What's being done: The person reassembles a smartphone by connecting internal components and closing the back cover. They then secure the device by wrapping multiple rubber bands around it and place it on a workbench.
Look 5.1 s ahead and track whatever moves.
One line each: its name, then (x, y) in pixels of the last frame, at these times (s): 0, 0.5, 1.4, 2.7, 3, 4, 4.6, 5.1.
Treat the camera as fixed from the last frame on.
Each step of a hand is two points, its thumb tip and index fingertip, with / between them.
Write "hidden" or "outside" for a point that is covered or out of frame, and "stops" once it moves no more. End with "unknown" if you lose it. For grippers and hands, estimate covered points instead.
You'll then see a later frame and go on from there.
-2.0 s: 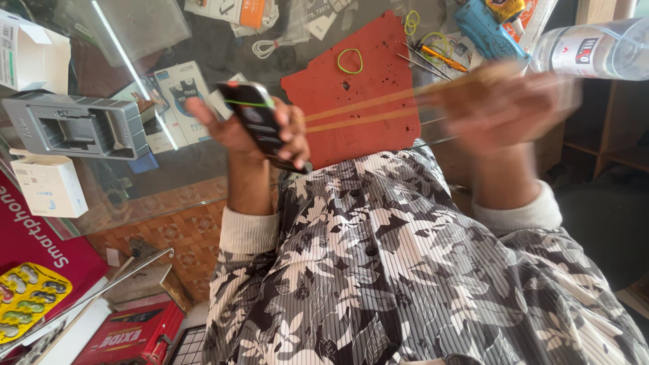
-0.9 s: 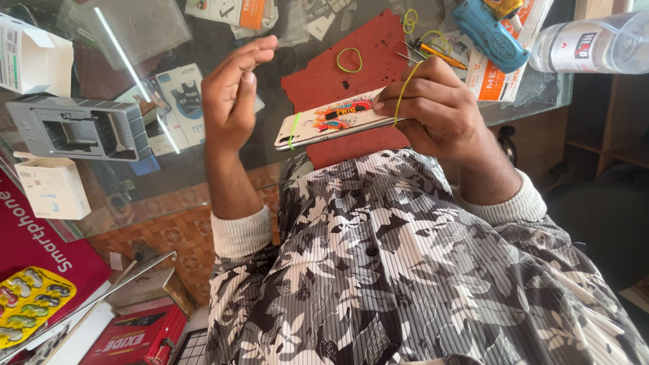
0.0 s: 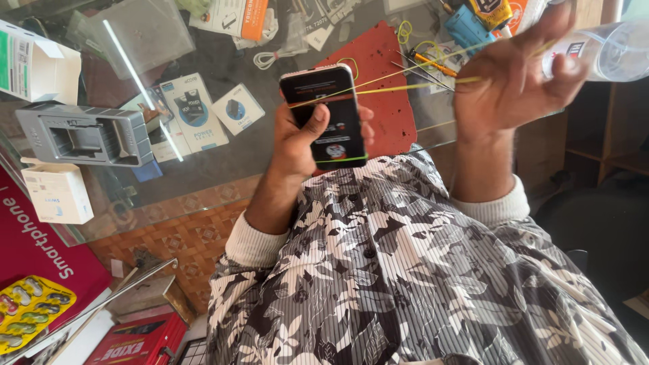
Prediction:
black smartphone: (324, 117) (370, 115) (299, 110) (351, 122) (326, 97) (347, 132) (291, 95) (312, 101)
yellow rubber band: (396, 83) (362, 123) (297, 89) hidden (330, 83) (360, 114) (287, 68) (310, 79)
green rubber band: (349, 66) (349, 66) (347, 94) (357, 107) (333, 105) (347, 125) (292, 86) (312, 95)
left hand: (322, 110)/(343, 89) (353, 123)/(353, 146) (259, 97)/(315, 76) (341, 134)/(345, 127) (326, 118)/(337, 110) (327, 116)/(345, 149) (236, 88)/(314, 80) (277, 106)/(334, 73)
right hand: (568, 41)/(554, 26) (370, 136)/(361, 107) (356, 87)/(361, 87) (363, 139)/(362, 109) (381, 100)/(392, 101) (362, 133)/(358, 109) (443, 50)/(441, 41) (435, 32)/(439, 31)

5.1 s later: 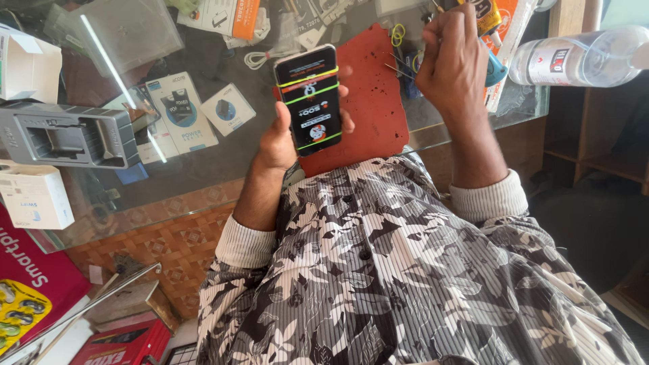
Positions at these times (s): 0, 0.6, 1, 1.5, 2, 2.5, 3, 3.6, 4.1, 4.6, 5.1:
black smartphone: (309, 100) (318, 84) (309, 73) (298, 124) (222, 190) (233, 184) (256, 199) (314, 178) (331, 161) (264, 165) (283, 166)
yellow rubber band: (307, 78) (315, 58) (301, 46) (291, 100) (212, 179) (205, 180) (236, 214) hidden hidden (289, 208) (306, 207)
green rubber band: (310, 94) (319, 76) (309, 62) (295, 117) (220, 188) (222, 184) (251, 206) hidden hidden (280, 194) (302, 195)
yellow rubber band: hidden (364, 72) (370, 79) (345, 116) (354, 137) (320, 169) (294, 171) (320, 154) (330, 156) (346, 130) (351, 131)
left hand: (274, 105)/(331, 73) (295, 87)/(343, 67) (283, 69)/(330, 50) (258, 124)/(323, 120) (204, 208)/(241, 178) (245, 186)/(245, 155) (274, 210)/(264, 171) (321, 189)/(309, 165) (321, 183)/(320, 161) (226, 163)/(287, 156) (245, 179)/(312, 154)
right hand: (429, 35)/(434, 35) (375, 57)/(377, 64) (384, 62)/(387, 66) (356, 105)/(358, 110) (589, 43)/(573, 53) (319, 216)/(297, 142) (288, 189)/(283, 175) (328, 173)/(315, 169) (333, 181)/(337, 139) (502, 96)/(468, 130) (337, 138)/(348, 57)

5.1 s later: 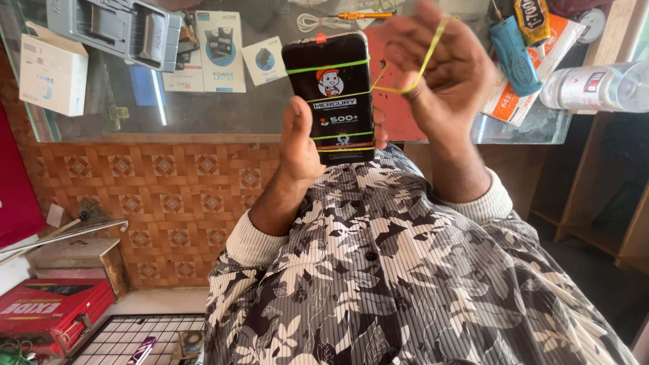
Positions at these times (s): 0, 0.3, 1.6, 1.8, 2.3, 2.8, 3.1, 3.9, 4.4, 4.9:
black smartphone: (333, 98) (362, 126) (346, 103) (346, 104) (347, 106) (348, 105) (344, 102) (334, 94) (345, 94) (354, 89)
yellow rubber band: (343, 149) (334, 166) (331, 153) (332, 154) (333, 156) (336, 156) (335, 153) (345, 135) (350, 133) (356, 133)
green rubber band: (342, 135) (344, 157) (334, 137) (335, 136) (337, 140) (339, 139) (337, 137) (343, 123) (349, 122) (355, 121)
yellow rubber band: (411, 81) (388, 108) (346, 93) (346, 93) (348, 98) (349, 98) (345, 97) (335, 93) (346, 92) (356, 87)
yellow rubber band: (468, 56) (468, 56) (468, 56) (468, 56) (468, 56) (468, 56) (468, 56) hidden hidden (400, 76)
left hand: (291, 99)/(363, 96) (352, 122)/(361, 146) (310, 78)/(367, 101) (310, 78)/(366, 98) (311, 81)/(368, 105) (311, 84)/(371, 105) (294, 80)/(362, 100) (282, 79)/(364, 79) (297, 76)/(372, 75) (305, 68)/(384, 76)
right hand: (400, 79)/(428, 6) (383, 165)/(364, 67) (386, 114)/(399, 100) (379, 121)/(389, 100) (376, 126)/(385, 106) (378, 124)/(389, 97) (408, 100)/(410, 85) (469, 60)/(471, 62) (470, 58)/(475, 53) (415, 81)/(423, 82)

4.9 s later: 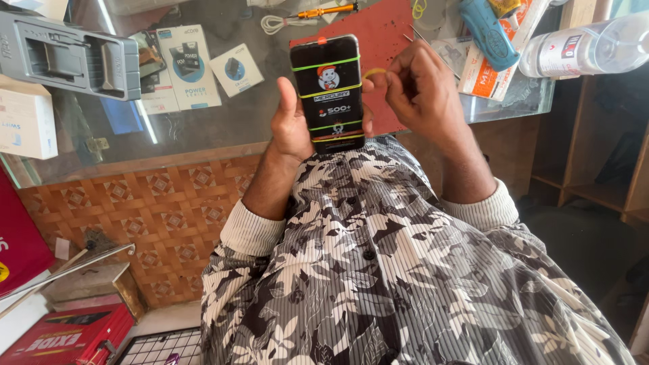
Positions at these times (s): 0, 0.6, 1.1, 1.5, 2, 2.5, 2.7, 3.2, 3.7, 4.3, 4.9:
black smartphone: (329, 94) (255, 99) (321, 100) (340, 125) (360, 117) (383, 79) (306, 35) (366, 62) (381, 74) (375, 85) (374, 81)
yellow rubber band: (337, 138) (268, 138) (366, 122) (372, 108) (380, 89) (388, 70) outside (380, 29) (401, 48) (386, 59) (389, 52)
green rubber band: (335, 126) (264, 126) (348, 118) (356, 109) (366, 97) (376, 86) (307, 21) (370, 52) (389, 66) (377, 77) (375, 76)
yellow rubber band: (331, 91) (253, 98) (309, 101) (347, 122) (334, 105) (319, 87) (312, 78) (354, 97) (364, 102) (359, 115) (357, 110)
yellow rubber band: (375, 73) (452, 95) (404, 103) (401, 86) (392, 81) (400, 99) (417, 65) (384, 84) (384, 69) (439, 31) hidden
left hand: (275, 80)/(358, 76) (198, 91)/(285, 88) (316, 114)/(347, 75) (359, 131)/(349, 47) (384, 140)/(363, 113) (356, 99)/(374, 92) (265, 30)/(340, 41) (326, 51)/(367, 81) (348, 58)/(382, 95) (326, 57)/(392, 91) (339, 62)/(388, 82)
right hand: (391, 75)/(400, 76) (527, 82)/(501, 73) (371, 164)/(401, 87) (388, 117)/(386, 107) (380, 126)/(378, 104) (416, 94)/(460, 86) (520, 54)/(493, 82) (404, 101)/(431, 113) (401, 85)/(418, 94) (429, 63)/(429, 39) (411, 83)/(395, 47)

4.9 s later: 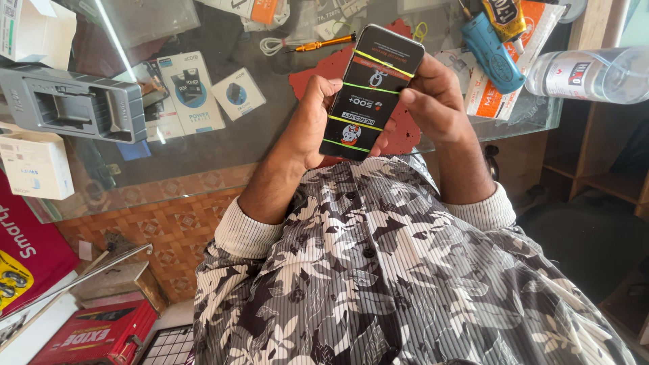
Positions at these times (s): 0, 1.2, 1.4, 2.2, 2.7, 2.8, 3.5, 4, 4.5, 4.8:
black smartphone: (370, 93) (368, 104) (361, 113) (375, 99) (322, 67) (326, 65) (329, 80) (316, 87) (331, 100) (279, 108)
yellow rubber band: (383, 64) (380, 84) (373, 93) (375, 103) (300, 45) (304, 42) (319, 52) (313, 49) (329, 69) (274, 79)
green rubber band: (371, 88) (365, 113) (358, 120) (346, 90) (339, 72) (339, 71) (333, 89) (319, 88) (332, 105) (277, 114)
yellow rubber band: (355, 123) (353, 132) (348, 140) (348, 110) (348, 93) (349, 93) (339, 110) (322, 111) (332, 127) (279, 132)
yellow rubber band: hidden (425, 60) (416, 74) (395, 94) (333, 67) (338, 65) (346, 72) (332, 82) (348, 101) (295, 108)
yellow rubber band: (420, 31) (420, 31) (420, 31) (420, 31) (420, 31) (420, 31) (420, 31) (424, 33) (389, 81) (402, 91)
left hand: (334, 77)/(385, 93) (333, 69)/(391, 98) (334, 69)/(389, 105) (377, 110)/(364, 88) (322, 70)/(318, 54) (304, 70)/(318, 51) (265, 63)/(348, 46) (280, 60)/(345, 47) (299, 87)/(365, 75) (235, 93)/(314, 86)
right hand: (407, 94)/(389, 58) (405, 99)/(414, 51) (401, 106)/(404, 68) (378, 154)/(375, 59) (397, 100)/(399, 74) (380, 114)/(386, 75) (363, 122)/(357, 106) (428, 30)/(429, 26) (397, 79)/(395, 82) (611, 77)/(558, 80)

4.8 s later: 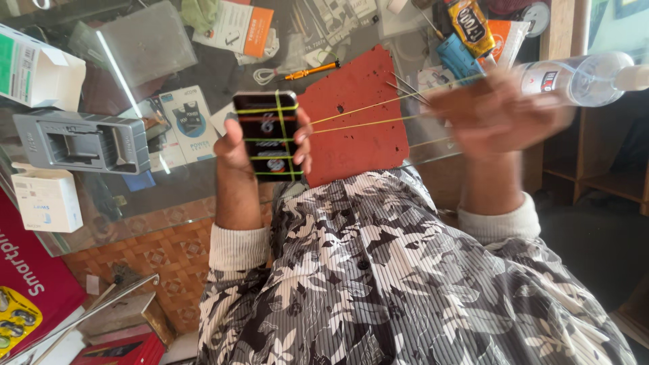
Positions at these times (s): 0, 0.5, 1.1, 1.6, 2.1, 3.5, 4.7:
black smartphone: (270, 136) (328, 153) (311, 100) (345, 112) (346, 121) (315, 113) (305, 120)
yellow rubber band: (285, 135) (300, 112) (319, 83) hidden hidden (306, 127) hidden
yellow rubber band: (375, 114) (373, 83) (364, 117) (361, 104) (351, 112) (319, 110) hidden
left hand: (228, 125)/(301, 114) (324, 141)/(356, 144) (300, 110)/(285, 76) (353, 119)/(338, 97) (351, 128)/(349, 108) (261, 86)/(269, 74) (310, 98)/(295, 71)
right hand: (567, 88)/(518, 94) (367, 144)/(362, 97) (356, 119)/(357, 111) (343, 162)/(348, 69) (339, 156)/(339, 98) (347, 145)/(347, 102) (333, 56)/(339, 51)

